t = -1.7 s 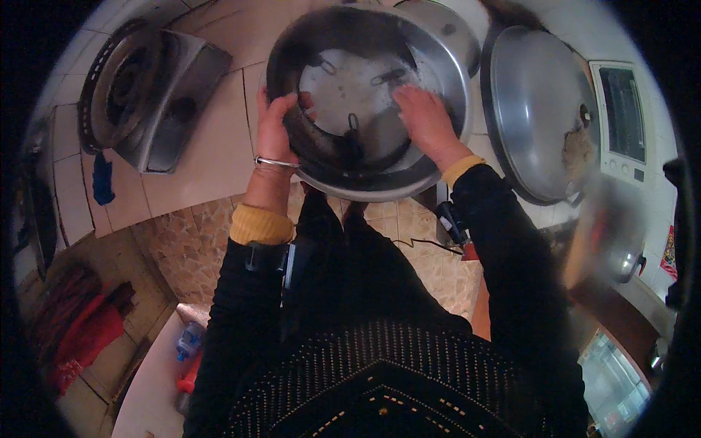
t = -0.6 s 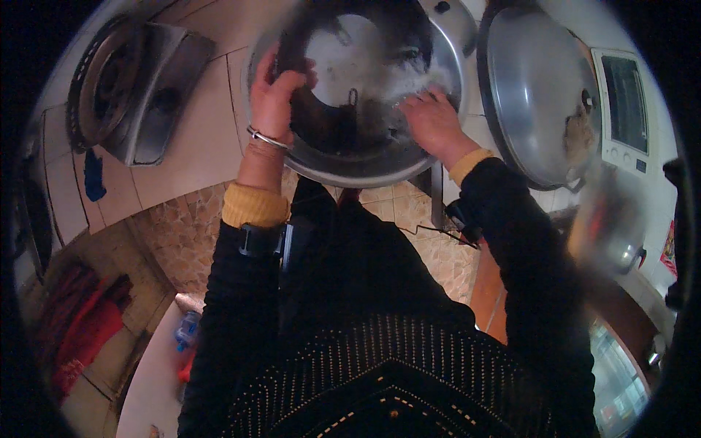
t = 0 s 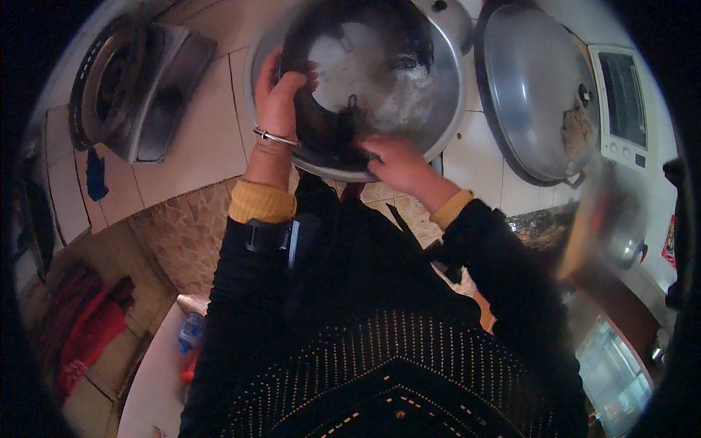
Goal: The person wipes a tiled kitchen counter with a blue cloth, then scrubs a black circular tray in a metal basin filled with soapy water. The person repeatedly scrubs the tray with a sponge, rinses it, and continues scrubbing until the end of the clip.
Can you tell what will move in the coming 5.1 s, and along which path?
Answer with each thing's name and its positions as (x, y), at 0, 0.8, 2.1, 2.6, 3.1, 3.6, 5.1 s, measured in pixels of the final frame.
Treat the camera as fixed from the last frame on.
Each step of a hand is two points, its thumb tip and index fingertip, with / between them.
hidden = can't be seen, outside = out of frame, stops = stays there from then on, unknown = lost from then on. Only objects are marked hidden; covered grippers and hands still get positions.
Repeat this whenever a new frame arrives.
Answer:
black ring-shaped stove tray: (357, 77) (352, 79) (342, 66) (342, 68) (346, 67) (342, 66) (337, 74)
steel wool scrubber: (366, 149) (358, 156) (409, 101) (404, 106) (369, 127) (393, 89) (382, 126)
left hand: (300, 77)/(293, 48) (295, 81)/(288, 56) (284, 80)/(284, 59) (282, 82)/(286, 66) (284, 80)/(284, 61) (285, 87)/(285, 67) (274, 93)/(277, 77)
right hand: (370, 158)/(362, 147) (357, 170)/(355, 157) (398, 123)/(392, 110) (409, 125)/(397, 115) (368, 142)/(364, 130) (387, 105)/(380, 83) (382, 139)/(372, 117)

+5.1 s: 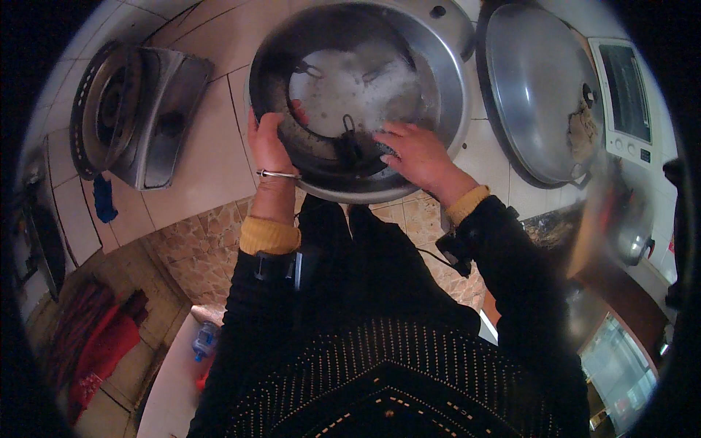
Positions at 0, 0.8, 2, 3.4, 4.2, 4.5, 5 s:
black ring-shaped stove tray: (340, 92) (339, 93) (339, 91) (340, 97) (317, 90) (318, 89) (331, 89)
steel wool scrubber: (388, 142) (384, 118) (401, 81) (385, 172) (407, 116) (400, 88) (394, 94)
left hand: (277, 116)/(279, 98) (280, 117)/(280, 98) (282, 119)/(283, 100) (295, 86)/(285, 85) (267, 105)/(258, 94) (266, 105)/(261, 95) (275, 108)/(269, 92)
right hand: (388, 155)/(378, 133) (382, 125)/(381, 112) (401, 96)/(394, 89) (382, 185)/(372, 161) (405, 126)/(410, 108) (402, 100)/(400, 82) (391, 111)/(386, 103)

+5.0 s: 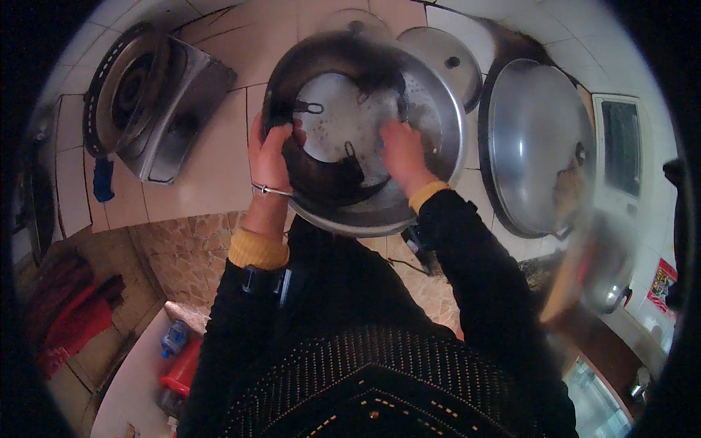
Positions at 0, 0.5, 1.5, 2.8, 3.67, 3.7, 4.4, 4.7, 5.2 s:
black ring-shaped stove tray: (337, 118) (345, 113) (346, 127) (357, 129) (360, 124) (361, 123) (376, 122) (415, 116) (324, 83)
steel wool scrubber: (394, 129) (398, 132) (397, 121) (406, 149) (421, 142) (422, 135) (372, 180) (390, 166) (391, 181)
left hand: (284, 127)/(280, 111) (291, 121)/(292, 103) (311, 130)/(297, 106) (306, 134)/(307, 119) (308, 127)/(304, 104) (309, 127)/(305, 104) (338, 121)/(330, 78) (342, 153)/(363, 91) (245, 125)/(252, 95)
right hand: (389, 145)/(385, 137) (395, 149)/(388, 139) (400, 134)/(393, 113) (403, 167)/(399, 153) (412, 167)/(411, 154) (416, 159)/(414, 144) (367, 185)/(364, 176) (390, 173)/(389, 158) (392, 191)/(391, 174)

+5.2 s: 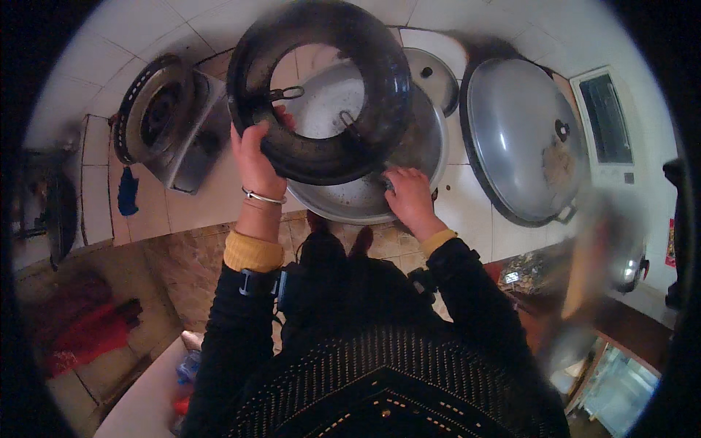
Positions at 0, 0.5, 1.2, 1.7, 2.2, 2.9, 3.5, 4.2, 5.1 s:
black ring-shaped stove tray: (319, 92) (346, 105) (361, 100) (365, 103) (332, 120) (337, 141) (344, 146) (343, 149) (338, 149)
steel wool scrubber: (389, 182) hidden hidden hidden hidden (386, 127) (384, 174) (392, 141) (378, 173)
left hand: (260, 125)/(265, 105) (274, 135)/(300, 122) (286, 136)/(318, 120) (285, 137)/(321, 122) (271, 144)/(291, 133) (291, 141)/(293, 132) (296, 144)/(301, 134) (295, 144)/(296, 142) (296, 157)/(295, 149)
right hand: (391, 190)/(388, 175) (390, 201)/(388, 183) (382, 195)/(384, 173) (380, 200)/(385, 178) (398, 196)/(395, 179) (388, 142)/(383, 127) (386, 186)/(378, 170) (391, 150)/(389, 139) (377, 185)/(379, 167)

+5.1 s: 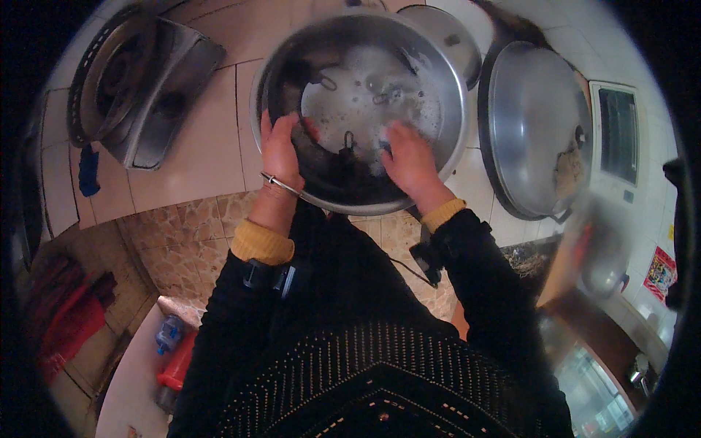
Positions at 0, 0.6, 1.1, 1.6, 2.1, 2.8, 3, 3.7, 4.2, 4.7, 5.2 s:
black ring-shaped stove tray: (346, 112) (349, 108) (354, 104) (355, 97) (353, 102) (361, 103) (357, 97) (381, 102) (367, 95) stops
steel wool scrubber: (387, 142) (391, 119) (387, 150) (393, 128) (399, 117) (394, 150) (402, 121) (360, 19) (305, 51) (407, 9) (365, 7)
left hand: (293, 118)/(291, 107) (306, 119)/(300, 105) (305, 111)/(304, 103) (307, 108)/(302, 99) (312, 115)/(306, 102) (318, 102)/(303, 79) (315, 99)/(297, 72) (342, 99)/(333, 55) (328, 103)/(320, 63) (321, 115)/(314, 65) (312, 109)/(310, 57)
right hand: (385, 156)/(389, 136) (384, 130)/(395, 108) (382, 157)/(386, 133) (383, 137)/(396, 119) (394, 126)/(400, 111) (392, 138)/(397, 128) (414, 112)/(416, 105) (349, 22)/(362, 4) (302, 48)/(312, 35) outside (354, 16)/(361, 2)

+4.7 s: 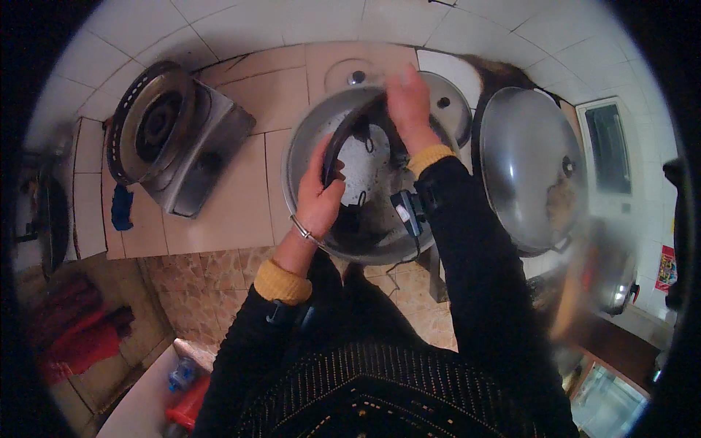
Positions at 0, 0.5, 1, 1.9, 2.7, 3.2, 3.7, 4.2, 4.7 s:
black ring-shaped stove tray: (375, 166) (371, 164) (370, 154) (359, 151) (375, 163) (382, 167) (381, 171) (368, 158) (375, 161)
steel wool scrubber: (401, 81) (367, 85) (321, 123) (411, 81) (364, 86) (418, 94) (384, 93) (424, 88) (316, 163)
left hand: (337, 181)/(330, 138) (330, 176)/(327, 132) (333, 171)/(325, 125) (333, 162)/(334, 119) (335, 171)/(337, 128) (335, 184)/(335, 137) (335, 185)/(334, 138) (333, 181)/(324, 135) (333, 177)/(342, 143)
right hand: (388, 73)/(399, 66) (359, 93)/(364, 80) (318, 112)/(327, 101) (397, 74)/(406, 76) (357, 89)/(362, 82) (411, 84)/(409, 89) (380, 90)/(380, 86) (417, 82)/(418, 85) (310, 159)/(314, 143)

